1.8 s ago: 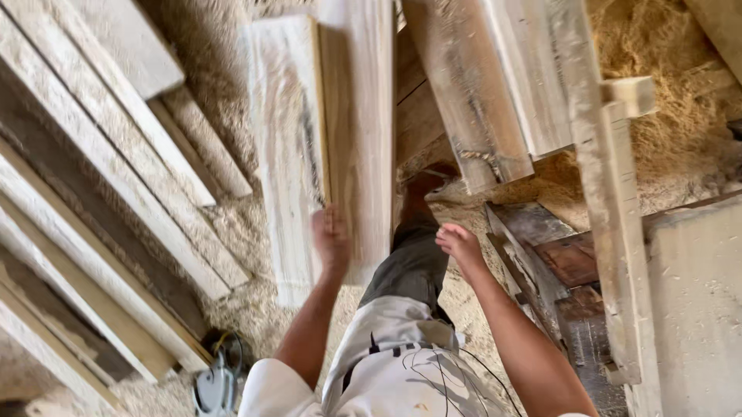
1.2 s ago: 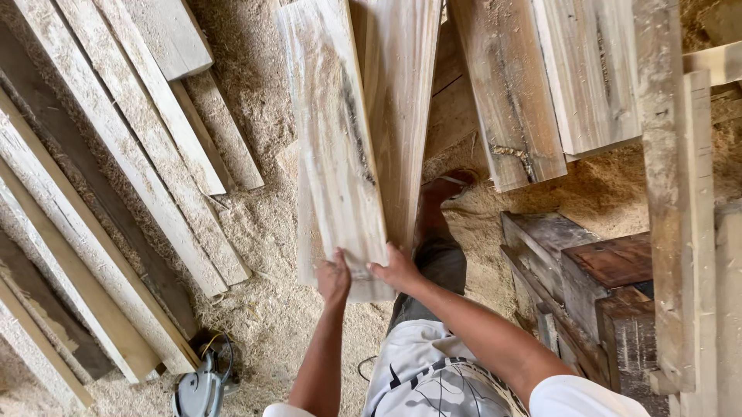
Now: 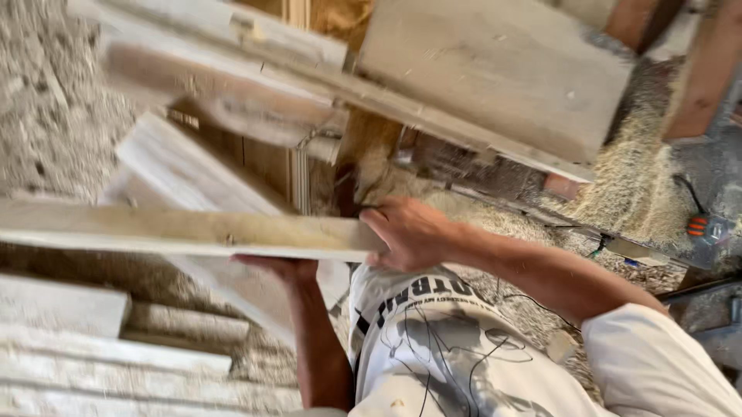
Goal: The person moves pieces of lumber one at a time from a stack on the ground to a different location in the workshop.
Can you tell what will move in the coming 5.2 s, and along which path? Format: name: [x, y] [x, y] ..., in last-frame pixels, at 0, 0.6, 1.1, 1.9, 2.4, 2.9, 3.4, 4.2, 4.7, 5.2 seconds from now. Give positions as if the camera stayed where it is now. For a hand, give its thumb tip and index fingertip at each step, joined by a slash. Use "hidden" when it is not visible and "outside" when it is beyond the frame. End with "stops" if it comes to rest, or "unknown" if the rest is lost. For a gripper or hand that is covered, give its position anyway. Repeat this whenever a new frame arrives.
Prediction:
pale plank with dark streak: [174, 229] outside [553, 163] [542, 163] [540, 130] [519, 95] [484, 105] [470, 92] [436, 81] [448, 71]
left hand: [230, 256]/[249, 216] [251, 78]/[225, 22] [478, 97]/[450, 76] outside outside outside outside/[282, 26] outside outside/[253, 3] [357, 29]/outside
right hand: [368, 264]/[370, 221] [455, 165]/[466, 54] [552, 196]/[537, 175] [578, 238]/[561, 216] [683, 284]/[671, 255] [696, 204]/[669, 188] [659, 185]/[624, 174] [636, 178]/[610, 165] [605, 181]/[602, 174] [599, 182]/[601, 170]

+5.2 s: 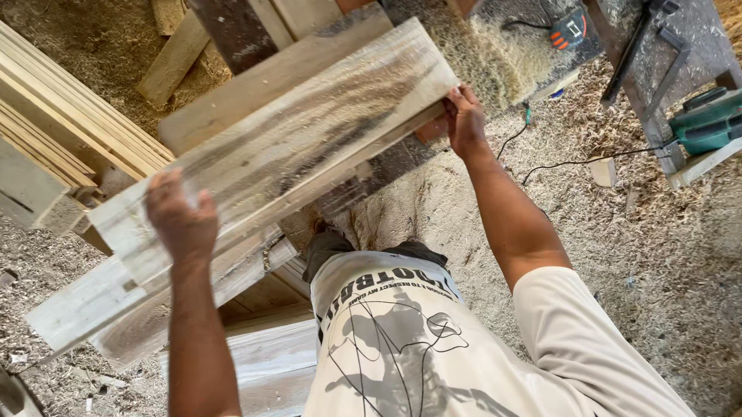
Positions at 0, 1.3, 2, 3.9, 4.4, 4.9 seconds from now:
pale plank with dark streak: [278, 151] [293, 135] [265, 146] [204, 81] [169, 39] [158, 58]
wooden saw sled with long fence: [272, 87] [272, 87] [239, 89] [194, 126] [164, 99] [152, 120]
left hand: [202, 194]/[178, 172] [336, 69]/[300, 47] [325, 73]/[303, 65] outside/[261, 6] outside unknown
right hand: [452, 89]/[446, 78] [367, 136]/[354, 110] [359, 125]/[342, 105] [321, 41]/[289, 12] [303, 6]/outside [304, 12]/outside

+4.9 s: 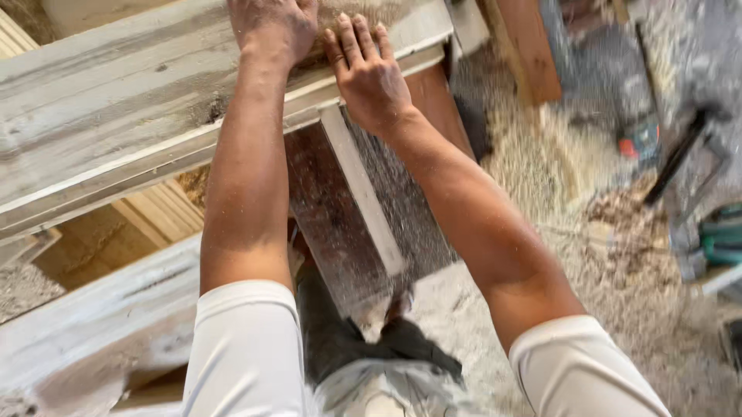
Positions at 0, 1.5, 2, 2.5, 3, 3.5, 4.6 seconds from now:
pale plank with dark streak: [162, 93] [320, 203] outside outside outside outside outside
wooden saw sled with long fence: [145, 176] [334, 169] stops
right hand: [355, 69]/[330, 27] [507, 143]/[504, 141] [529, 299]/[536, 275] [422, 323]/[420, 286] [315, 307]/[299, 279] [307, 313]/[314, 292] [369, 343]/[374, 334]

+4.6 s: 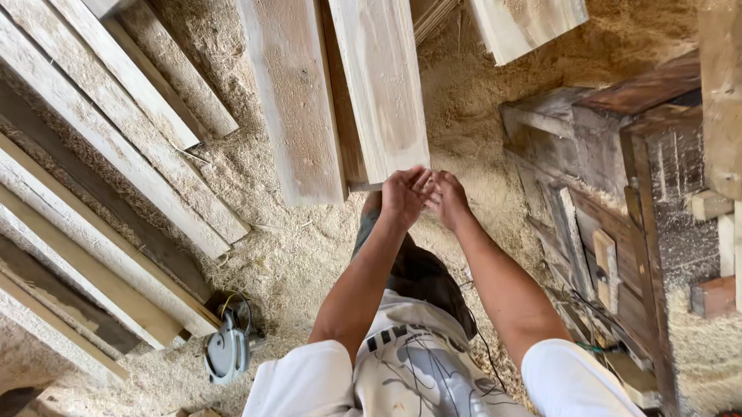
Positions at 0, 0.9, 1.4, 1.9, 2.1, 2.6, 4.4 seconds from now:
smooth brown-grained plank: [379, 81] [437, 151] [587, 332] [719, 380] outside outside outside
left hand: [403, 169]/[415, 167] [346, 75]/[366, 93] [396, 101]/[449, 102] outside outside outside outside
right hand: [431, 164]/[428, 168] [512, 287]/[500, 282] outside outside outside/[566, 416] outside/[684, 394] outside

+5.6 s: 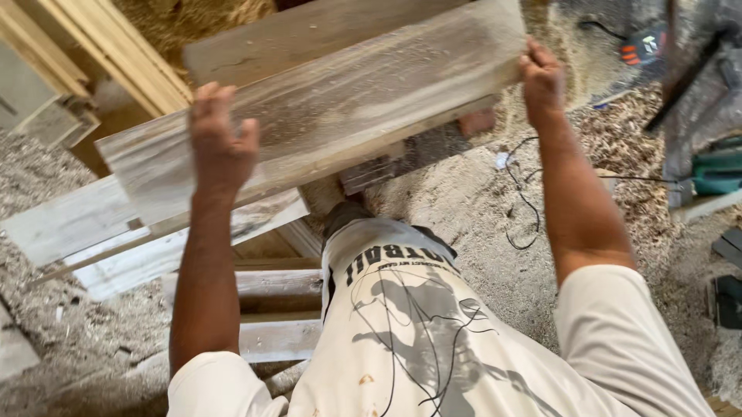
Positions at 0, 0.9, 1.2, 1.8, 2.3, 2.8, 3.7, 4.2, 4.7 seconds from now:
smooth brown-grained plank: [325, 116] [324, 115] [326, 98] [328, 96] [322, 104] [294, 58] outside outside outside
wooden saw sled with long fence: [301, 41] [301, 41] [301, 41] [301, 41] [281, 24] outside outside outside outside
left hand: [239, 127]/[224, 95] [370, 69]/[354, 27] [377, 32]/[361, 2] [390, 49]/[360, 5] [364, 51]/[344, 30] [344, 1]/outside outside unknown
right hand: [524, 55]/[523, 30] [415, 120]/[391, 91] [414, 106]/[389, 84] [415, 102]/[403, 78] [394, 109]/[387, 88] [381, 65]/[370, 39] outside outside outside

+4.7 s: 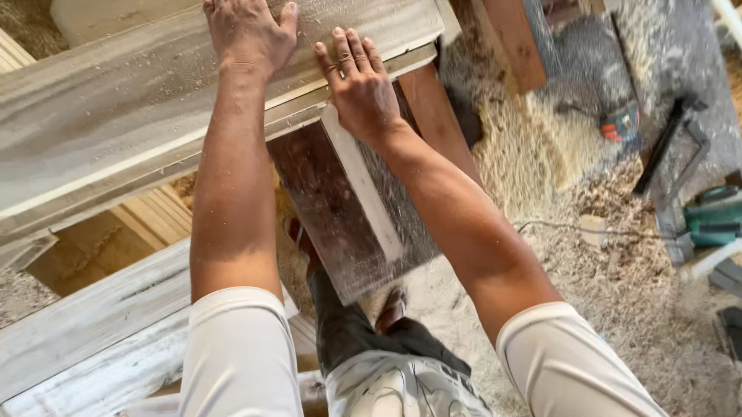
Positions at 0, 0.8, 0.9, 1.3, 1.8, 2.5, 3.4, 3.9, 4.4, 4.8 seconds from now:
smooth brown-grained plank: [180, 98] [295, 240] [303, 232] [313, 230] [327, 331] [285, 343] [91, 318] [93, 311] hidden hidden
wooden saw sled with long fence: [122, 16] [283, 142] [326, 163] stops
left hand: [296, 5]/outside [358, 183]/[331, 144] [281, 184]/[255, 156] [96, 285]/[120, 297] outside [158, 321]/[144, 326] [151, 305]/[127, 327] [281, 349]/[289, 348] [391, 386]/[395, 381] outside
right hand: [334, 88]/[320, 46] [400, 224]/[395, 199] [409, 226]/[406, 202] [493, 157]/[493, 160] [600, 216]/[595, 210] [417, 292]/[420, 293] [212, 247]/[206, 230] [270, 337]/[279, 340] outside outside

